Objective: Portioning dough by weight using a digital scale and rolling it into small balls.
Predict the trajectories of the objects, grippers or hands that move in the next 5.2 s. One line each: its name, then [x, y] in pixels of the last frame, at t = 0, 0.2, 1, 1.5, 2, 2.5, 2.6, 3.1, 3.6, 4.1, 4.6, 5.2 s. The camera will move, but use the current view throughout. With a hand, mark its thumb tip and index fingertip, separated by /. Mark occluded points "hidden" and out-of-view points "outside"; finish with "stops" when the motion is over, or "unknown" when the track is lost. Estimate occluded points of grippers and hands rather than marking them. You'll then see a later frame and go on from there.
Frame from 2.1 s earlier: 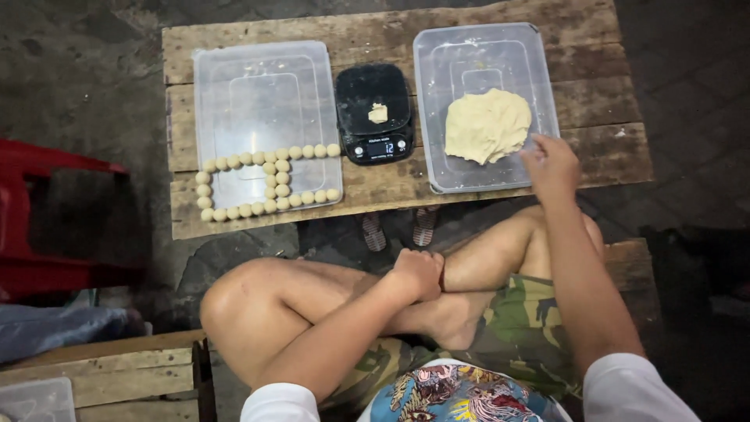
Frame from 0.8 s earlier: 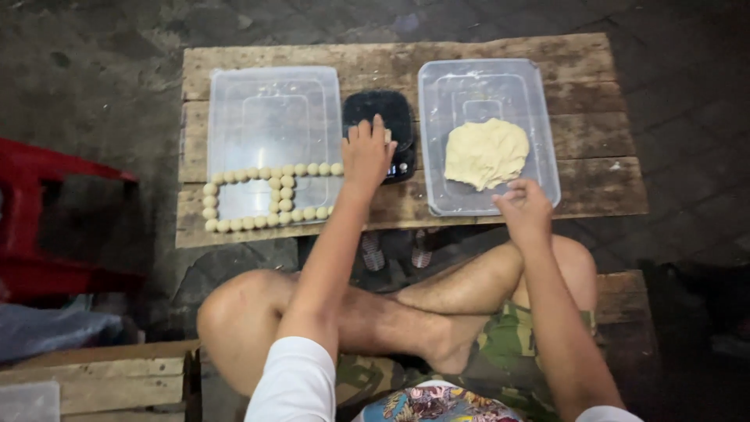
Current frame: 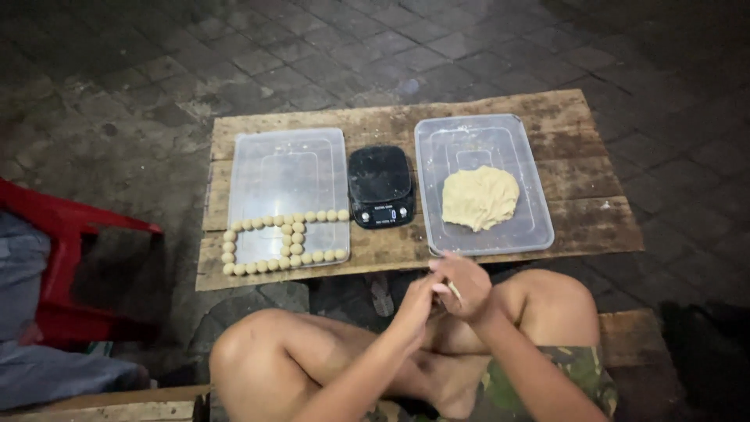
small dough portion: [454, 291] [447, 296] [419, 315] [402, 328] [407, 325] [413, 323] [415, 322] [432, 328] [452, 336] [453, 353] [454, 375] [439, 285]
left hand: [443, 274]/[451, 282] [399, 276]/[435, 275] [393, 368]/[389, 299] [376, 287]/[412, 256] [407, 338]/[412, 294] [419, 279]/[441, 266] [413, 277]/[439, 259] [419, 295]/[430, 265] [439, 316]/[468, 306] [447, 376]/[466, 313] [428, 356]/[483, 320] [414, 242]/[455, 221]
right hand: [434, 289]/[435, 262] [416, 292]/[408, 277] [396, 302]/[412, 266] [406, 348]/[412, 276] [410, 327]/[414, 274] [415, 333]/[421, 276] [418, 324]/[428, 272] [407, 346]/[416, 280] [452, 365]/[466, 293] [466, 387]/[471, 301] [434, 345]/[455, 298] [441, 301]/[462, 216]

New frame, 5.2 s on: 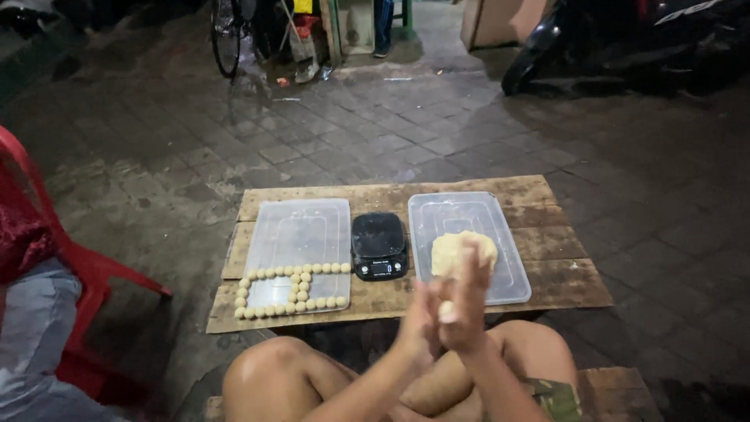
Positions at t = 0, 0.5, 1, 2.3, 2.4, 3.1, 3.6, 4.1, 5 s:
small dough portion: [446, 309] hidden hidden hidden hidden hidden hidden hidden [348, 306]
left hand: [423, 286]/[457, 272] [419, 328]/[416, 296] [405, 295]/[422, 288] [347, 297]/[343, 296] [348, 298]/[343, 296] [350, 307]/[346, 295] [342, 293]/[343, 295] [346, 301]/[339, 298] [438, 323]/[437, 314]
right hand: [448, 324]/[462, 257] [410, 324]/[420, 275] [389, 352]/[414, 297] [467, 288]/[470, 277] [467, 288]/[470, 278] [477, 286]/[480, 279] [482, 287]/[484, 281] [487, 280]/[496, 262] [463, 294]/[466, 286]

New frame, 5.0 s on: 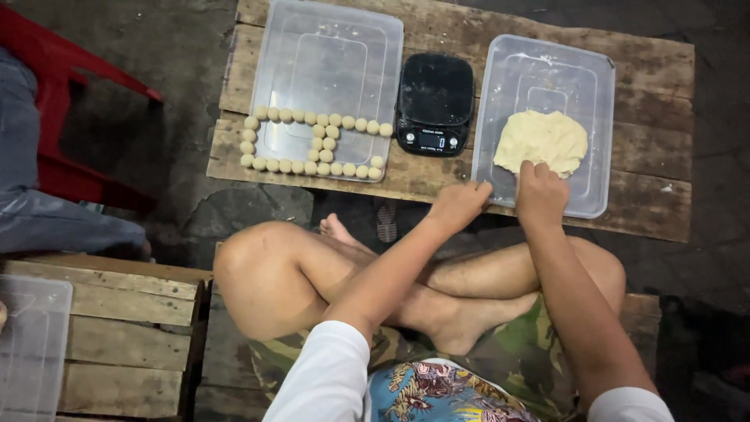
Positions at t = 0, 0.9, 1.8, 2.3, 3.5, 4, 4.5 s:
small dough portion: hidden hidden hidden [514, 173] [456, 104] [429, 97] [429, 97]
left hand: [478, 202]/[482, 194] [477, 195]/[480, 193] [481, 196]/[480, 192] [482, 198]/[477, 192] [457, 101]/[450, 103] [473, 179]/[469, 175] [492, 222]/[511, 193]
right hand: [519, 176]/[528, 168] [516, 175]/[515, 170] [514, 175]/[520, 165] [512, 176]/[514, 172] [552, 173]/[564, 164] [516, 179]/[544, 174] [532, 177]/[535, 179]

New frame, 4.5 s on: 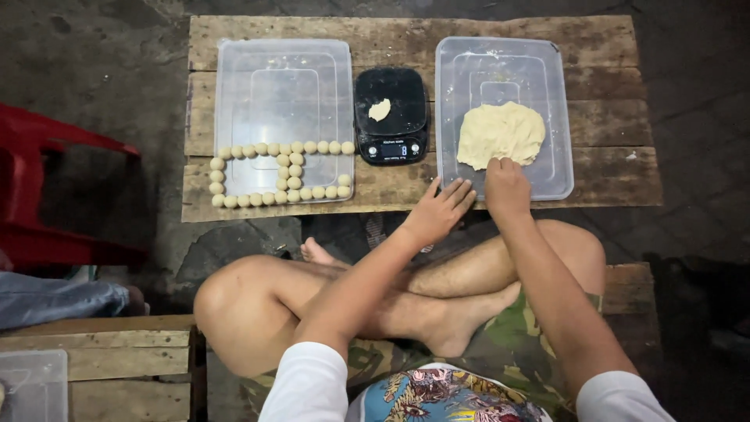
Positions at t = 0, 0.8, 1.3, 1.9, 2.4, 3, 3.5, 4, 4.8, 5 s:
small dough portion: [380, 110] [380, 110] [380, 110] [380, 110] [380, 110] [390, 117] [441, 203] [450, 216] [466, 240] [469, 245]
tiny pinch of dough: [498, 157] [421, 129] [385, 105] hidden hidden hidden hidden hidden hidden hidden
left hand: [464, 221]/[475, 190] [466, 216]/[473, 191] [464, 208]/[472, 187] [469, 200]/[477, 187] [432, 144]/[417, 115] [386, 127]/[382, 117] [445, 212]/[433, 209] [420, 211]/[432, 210] [465, 258]/[477, 236] [469, 256]/[472, 245]
right hand: [493, 171]/[496, 173] [427, 128]/[432, 118] [387, 111]/[397, 108] [527, 158]/[561, 141] [528, 161]/[546, 149] [533, 155]/[561, 142] [434, 228]/[439, 188] [437, 220]/[441, 189] [494, 195]/[463, 185] [492, 196]/[450, 188]

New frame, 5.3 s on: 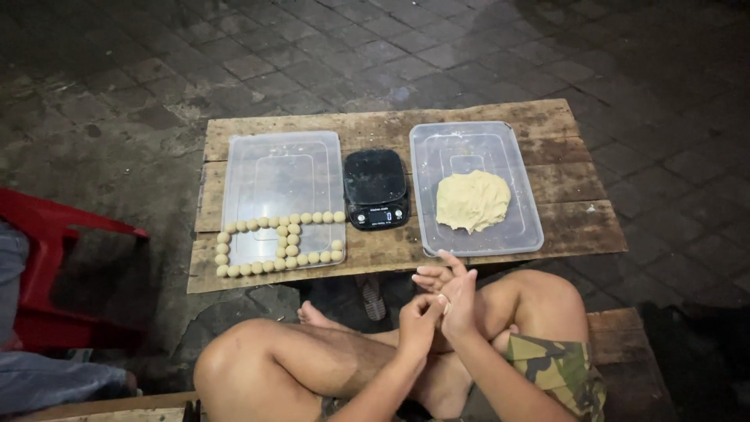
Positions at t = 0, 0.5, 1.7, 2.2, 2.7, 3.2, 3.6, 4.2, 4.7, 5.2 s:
small dough portion: [443, 300] hidden hidden hidden hidden hidden hidden hidden [410, 331] hidden
left hand: [440, 303]/[444, 306] [393, 284]/[426, 276] [397, 326]/[395, 277] [390, 289]/[426, 263] [392, 364]/[392, 295] [417, 294]/[440, 282] [421, 296]/[437, 279] [429, 305]/[432, 279] [410, 292]/[424, 268] [412, 343]/[412, 293]
right hand: [461, 274]/[441, 256] [415, 303]/[406, 280] [431, 304]/[421, 278] [410, 314]/[425, 257] [404, 325]/[414, 265] [409, 296]/[430, 253] [417, 326]/[423, 269] [421, 352]/[429, 284] [407, 354]/[422, 289] [414, 317]/[428, 249]

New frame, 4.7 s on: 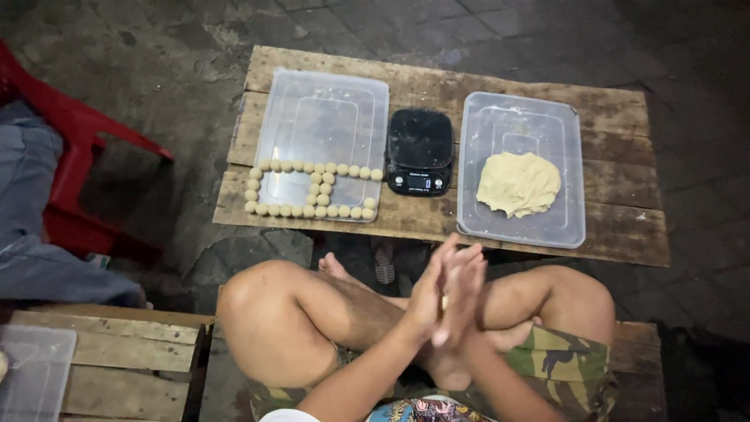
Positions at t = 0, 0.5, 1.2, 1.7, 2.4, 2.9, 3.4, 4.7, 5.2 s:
small dough portion: [444, 301] hidden hidden [424, 281] hidden hidden [370, 192] hidden hidden
left hand: [451, 262]/[467, 240] [438, 311]/[446, 262] [453, 271]/[458, 244] [404, 263]/[424, 270] [369, 187]/[369, 183] [378, 196]/[372, 183] [366, 190]/[366, 188] [381, 195]/[367, 188] [390, 196]/[377, 187]
right hand: [439, 324]/[466, 262] [452, 289]/[478, 221] [457, 283]/[487, 223] [497, 269]/[532, 228] [549, 235]/[551, 225] [545, 234]/[545, 223] [546, 235]/[546, 225] [537, 211]/[560, 198] [562, 196]/[567, 193]

